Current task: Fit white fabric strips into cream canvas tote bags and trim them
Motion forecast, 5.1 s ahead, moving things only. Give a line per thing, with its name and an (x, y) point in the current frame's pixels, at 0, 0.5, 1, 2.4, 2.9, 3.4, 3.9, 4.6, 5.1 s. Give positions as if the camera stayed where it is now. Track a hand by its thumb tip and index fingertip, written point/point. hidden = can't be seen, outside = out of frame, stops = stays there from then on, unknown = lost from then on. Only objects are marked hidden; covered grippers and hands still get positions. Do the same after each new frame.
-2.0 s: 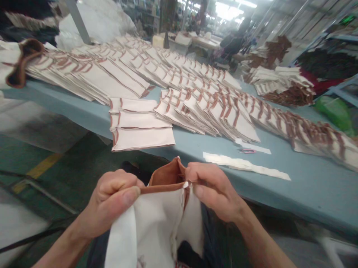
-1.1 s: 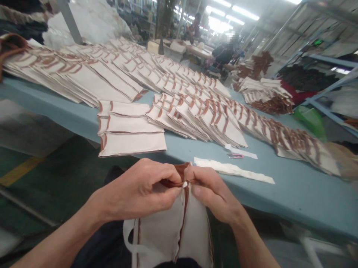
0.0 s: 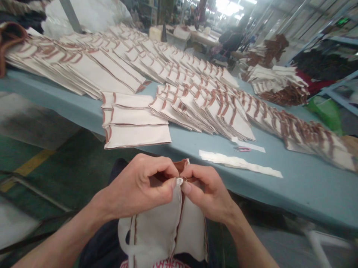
cream canvas tote bag with brown lining: (168, 217) (171, 217) (164, 215) (169, 210) (169, 212) (167, 213) (166, 217) (167, 210) (160, 207)
left hand: (169, 180)/(170, 190) (167, 181)/(171, 189) (166, 179)/(168, 184) (164, 189)/(167, 200) (165, 190)/(166, 201) (166, 197)/(162, 206) (165, 200)/(164, 214) (165, 195)/(159, 211) (162, 189)/(166, 198)
right hand: (179, 184)/(184, 191) (176, 181)/(186, 189) (176, 186)/(177, 189) (176, 192)/(175, 199) (182, 191)/(176, 199) (184, 192)/(179, 196) (180, 200)/(178, 207) (179, 196)/(177, 200) (176, 192)/(173, 194)

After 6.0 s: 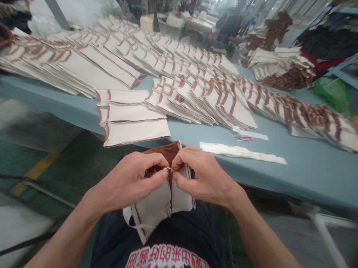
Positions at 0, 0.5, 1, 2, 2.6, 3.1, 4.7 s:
cream canvas tote bag with brown lining: (163, 194) (159, 197) (166, 203) (172, 215) (167, 205) (163, 221) (170, 207)
left hand: (163, 172)/(161, 182) (161, 165)/(158, 179) (158, 173)/(166, 177) (157, 181)/(173, 176) (180, 183)/(158, 197) (180, 177)/(163, 183) (144, 160)/(127, 178)
right hand: (178, 173)/(178, 176) (171, 168)/(174, 167) (174, 178)/(180, 182) (177, 188)/(181, 191) (184, 184)/(185, 191) (185, 179)/(188, 186) (198, 185)/(194, 179)

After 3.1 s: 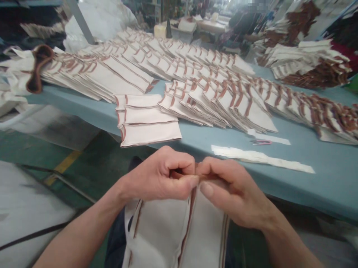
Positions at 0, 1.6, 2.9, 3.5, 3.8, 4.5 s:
cream canvas tote bag with brown lining: (176, 220) (183, 206) (192, 204) (187, 206) (188, 207) (191, 208)
left hand: (193, 178)/(176, 183) (159, 161)/(143, 177) (182, 178)/(185, 189) (186, 177)/(182, 191) (182, 179)/(180, 196) (178, 180)/(181, 187)
right hand: (198, 181)/(200, 188) (212, 188)/(206, 182) (192, 183)/(203, 188) (195, 183)/(201, 188) (197, 182)/(200, 187) (193, 178)/(196, 186)

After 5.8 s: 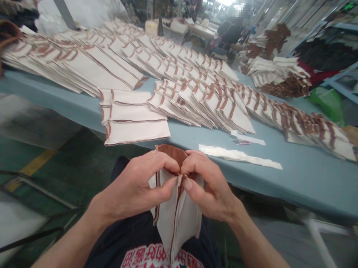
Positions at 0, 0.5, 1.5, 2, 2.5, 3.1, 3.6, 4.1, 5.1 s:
cream canvas tote bag with brown lining: (177, 205) (177, 206) (175, 203) (184, 206) (186, 207) (185, 207) (183, 208) (187, 211) (181, 200)
left hand: (171, 176)/(178, 176) (168, 173)/(170, 182) (168, 180)/(166, 188) (177, 186)/(174, 195) (179, 185)/(173, 195) (181, 185)/(176, 194) (183, 185)/(175, 196) (180, 190)/(176, 200) (173, 178)/(172, 186)
right hand: (185, 179)/(187, 186) (183, 176)/(187, 183) (178, 181)/(183, 184) (183, 186)/(187, 188) (184, 182)/(184, 193) (185, 181)/(187, 190) (193, 177)/(193, 193) (196, 182)/(191, 186) (189, 181)/(184, 179)

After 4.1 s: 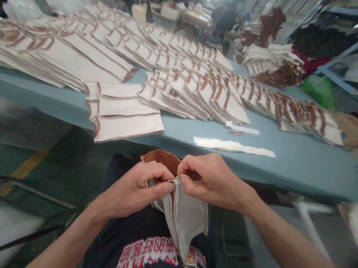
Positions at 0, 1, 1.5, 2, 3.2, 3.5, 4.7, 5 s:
cream canvas tote bag with brown lining: (180, 205) (174, 194) (171, 196) (171, 201) (172, 203) (173, 203) (169, 204) (170, 206)
left hand: (172, 184)/(169, 195) (165, 172)/(164, 181) (169, 173)/(170, 180) unknown
right hand: (188, 175)/(184, 179) (181, 175)/(176, 173) (182, 175)/(181, 179) (176, 178)/(179, 181) (181, 179)/(177, 189) (181, 181)/(179, 191) (179, 190)/(181, 198) (174, 191)/(177, 200)

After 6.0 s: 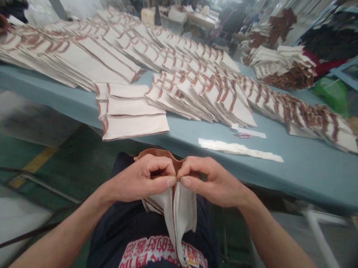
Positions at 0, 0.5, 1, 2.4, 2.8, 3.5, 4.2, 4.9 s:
cream canvas tote bag with brown lining: (175, 203) (178, 200) (173, 174) (179, 186) (182, 195) (175, 197) (170, 203) (168, 211)
left hand: (176, 180)/(166, 187) (172, 173)/(160, 179) (180, 159)/(168, 165) (155, 158)/(155, 165) (177, 177)/(181, 175) (169, 174)/(172, 184) (169, 178)/(166, 190) (172, 192)/(166, 199)
right hand: (180, 181)/(183, 188) (180, 169)/(183, 179) (183, 156)/(181, 161) (188, 169)/(200, 175) (182, 174)/(191, 178) (171, 183)/(190, 177) (175, 178)/(183, 181) (174, 190)/(188, 190)

